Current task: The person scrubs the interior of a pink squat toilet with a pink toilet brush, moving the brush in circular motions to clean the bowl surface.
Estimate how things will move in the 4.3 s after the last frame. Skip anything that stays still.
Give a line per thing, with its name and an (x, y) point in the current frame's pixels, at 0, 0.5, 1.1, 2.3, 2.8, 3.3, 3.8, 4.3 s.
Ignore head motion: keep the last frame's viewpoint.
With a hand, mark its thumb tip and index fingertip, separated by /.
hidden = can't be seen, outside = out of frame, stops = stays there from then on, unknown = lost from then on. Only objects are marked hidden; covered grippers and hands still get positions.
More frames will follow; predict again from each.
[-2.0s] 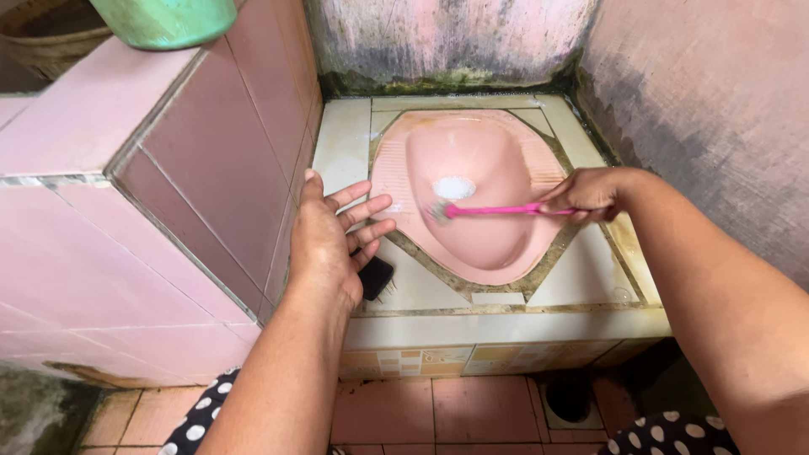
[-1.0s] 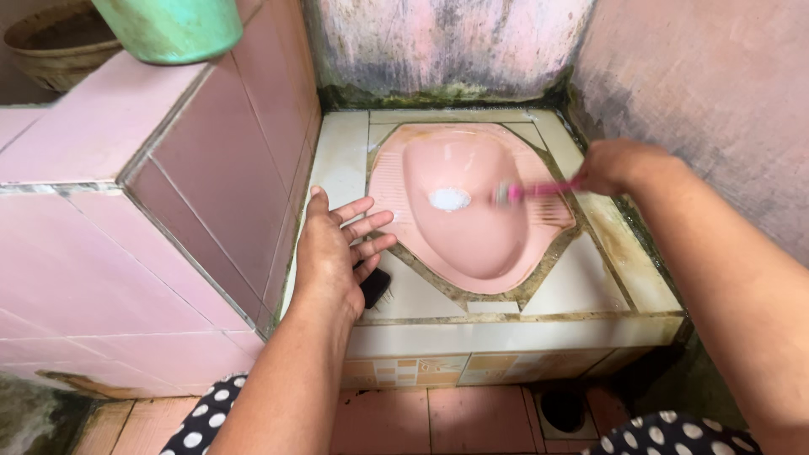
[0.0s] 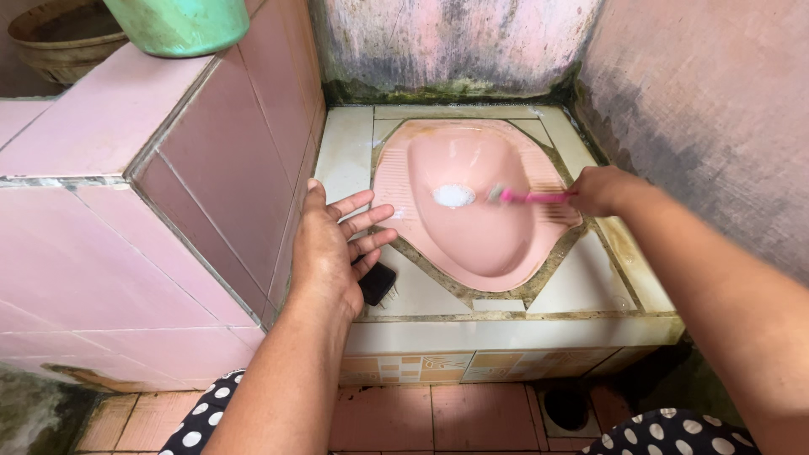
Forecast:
pink toilet brush: (536, 197) (485, 211) (450, 179) (427, 175) (420, 177) (437, 184) (443, 194) (433, 184)
left hand: (315, 188)/(376, 198) (314, 187)/(375, 199) (293, 192)/(357, 198) stops
right hand: (560, 204)/(564, 200) (535, 214)/(530, 218) (496, 186)/(487, 179) (451, 189)/(460, 187) (453, 182)/(462, 182) (473, 175)/(466, 169) (486, 182)/(483, 176) (470, 193)/(462, 184)

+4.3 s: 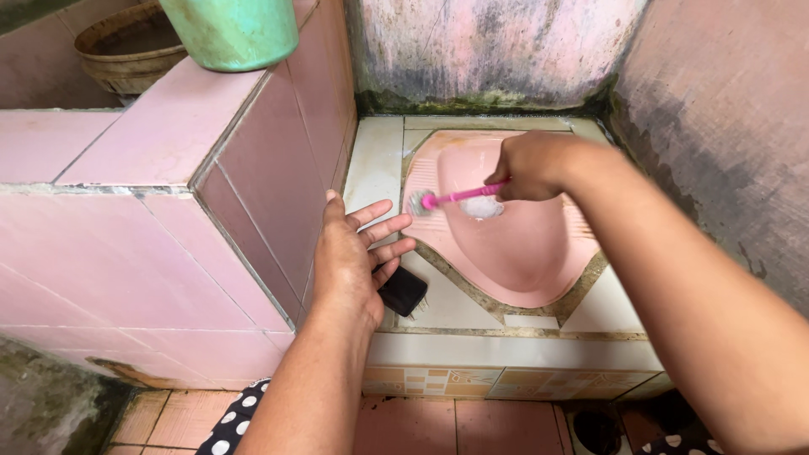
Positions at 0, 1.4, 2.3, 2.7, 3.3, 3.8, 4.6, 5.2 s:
pink toilet brush: (465, 195) (470, 191) (522, 220) (539, 231) (498, 208) (483, 187) (499, 210) (506, 211)
left hand: (334, 196)/(393, 204) (335, 193)/(395, 200) (345, 194)/(405, 202) (350, 194)/(409, 203) (350, 192)/(409, 201) (347, 192)/(408, 201) (362, 190)/(419, 205) (362, 196)/(419, 207)
right hand: (503, 205)/(494, 196) (516, 183)/(510, 175) (549, 216)/(549, 218) (579, 212)/(584, 215) (532, 213)/(531, 216) (500, 196)/(497, 209) (524, 215)/(529, 219) (521, 224)/(524, 218)

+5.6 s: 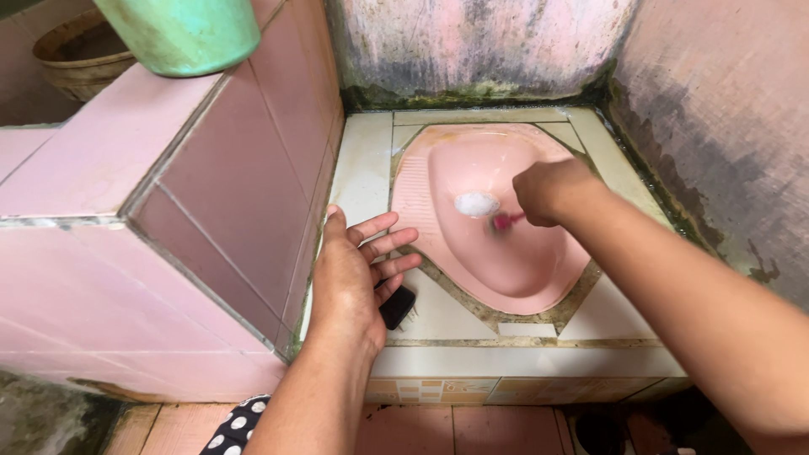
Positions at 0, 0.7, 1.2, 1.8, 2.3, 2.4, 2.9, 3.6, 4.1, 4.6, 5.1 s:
pink toilet brush: (516, 217) (528, 198) (561, 212) (583, 220) (581, 217) (588, 190) (582, 189) (584, 202) (576, 177) (522, 216) (510, 215)
left hand: (334, 206)/(401, 219) (333, 205)/(397, 218) (333, 209)/(396, 223) (326, 213)/(391, 225) (323, 218)/(388, 224) (322, 219)/(387, 226) (323, 218)/(388, 225) (325, 219)/(389, 225) (329, 218)/(393, 225) stops
right hand: (539, 214)/(541, 205) (549, 202)/(549, 198) (596, 195)/(598, 178) (620, 203)/(629, 202) (625, 197)/(632, 194) (624, 188)/(629, 179) (620, 175)/(629, 175) (624, 185)/(635, 187) (612, 172)/(617, 173) (561, 224)/(564, 219) (538, 223)/(540, 222)

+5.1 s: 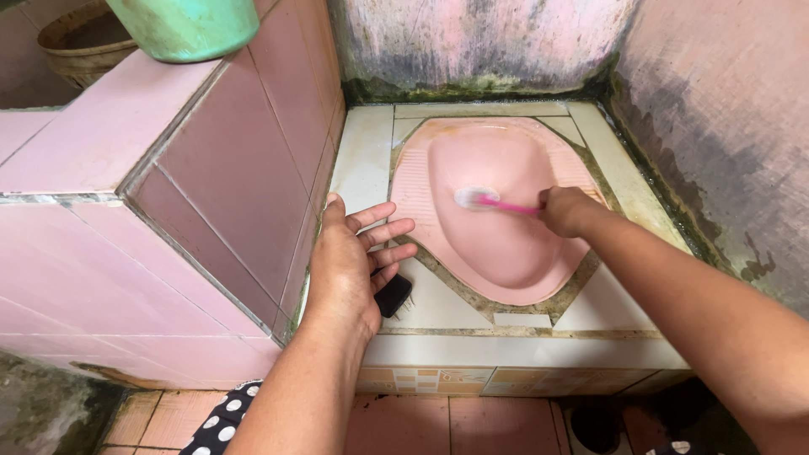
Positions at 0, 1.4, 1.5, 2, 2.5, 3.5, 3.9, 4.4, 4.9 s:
pink toilet brush: (511, 207) (511, 214) (533, 222) (551, 232) (510, 250) (546, 258) (546, 245) (505, 248) (548, 231)
left hand: (334, 200)/(397, 210) (329, 196)/(394, 200) (327, 196)/(394, 201) (323, 201)/(393, 200) (329, 198)/(399, 198) (328, 203)/(397, 200) (324, 207)/(394, 203) (312, 205)/(380, 199) (315, 202)/(384, 198)
right hand: (537, 214)/(540, 214) (554, 223)/(546, 231) (570, 226)/(564, 232) (572, 252)/(573, 243) (556, 272)/(562, 273) (578, 257)/(587, 241) (573, 243)/(579, 235) (540, 262)/(548, 260) (556, 270)/(560, 248)

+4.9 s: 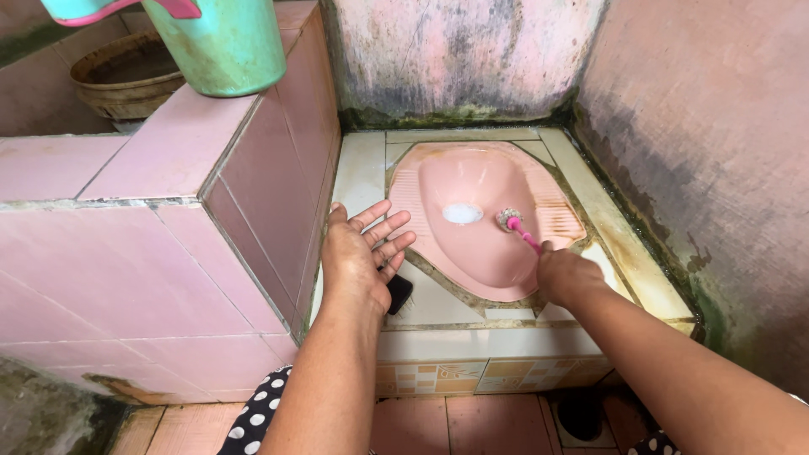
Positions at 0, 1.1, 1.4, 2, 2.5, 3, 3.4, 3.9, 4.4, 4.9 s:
pink toilet brush: (527, 236) (521, 261) (499, 241) (470, 243) (485, 248) (470, 241) (472, 247) (479, 244) (465, 237) (468, 238)
right hand: (535, 269)/(538, 252) (565, 264)/(563, 258) (538, 246)/(532, 237) (512, 267)/(500, 250) (527, 267)/(517, 254) (502, 264)/(496, 255) (511, 269)/(502, 259) (519, 265)/(507, 247) (498, 263)/(492, 254) (501, 263)/(497, 255)

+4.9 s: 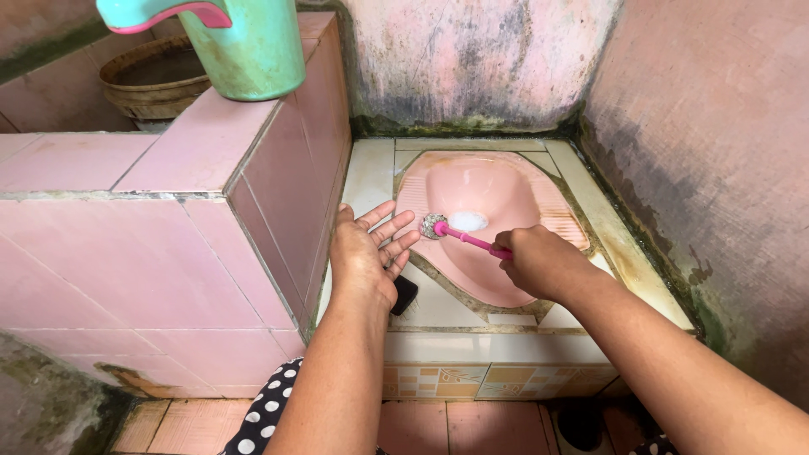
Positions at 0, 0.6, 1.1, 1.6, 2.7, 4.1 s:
pink toilet brush: (474, 241) (526, 269) (504, 257) (533, 267) (543, 256) (489, 242)
right hand: (505, 267)/(502, 259) (556, 269)/(556, 258) (528, 275)/(526, 265) (574, 267)/(567, 256) (579, 262)/(575, 247) (513, 267)/(510, 248)

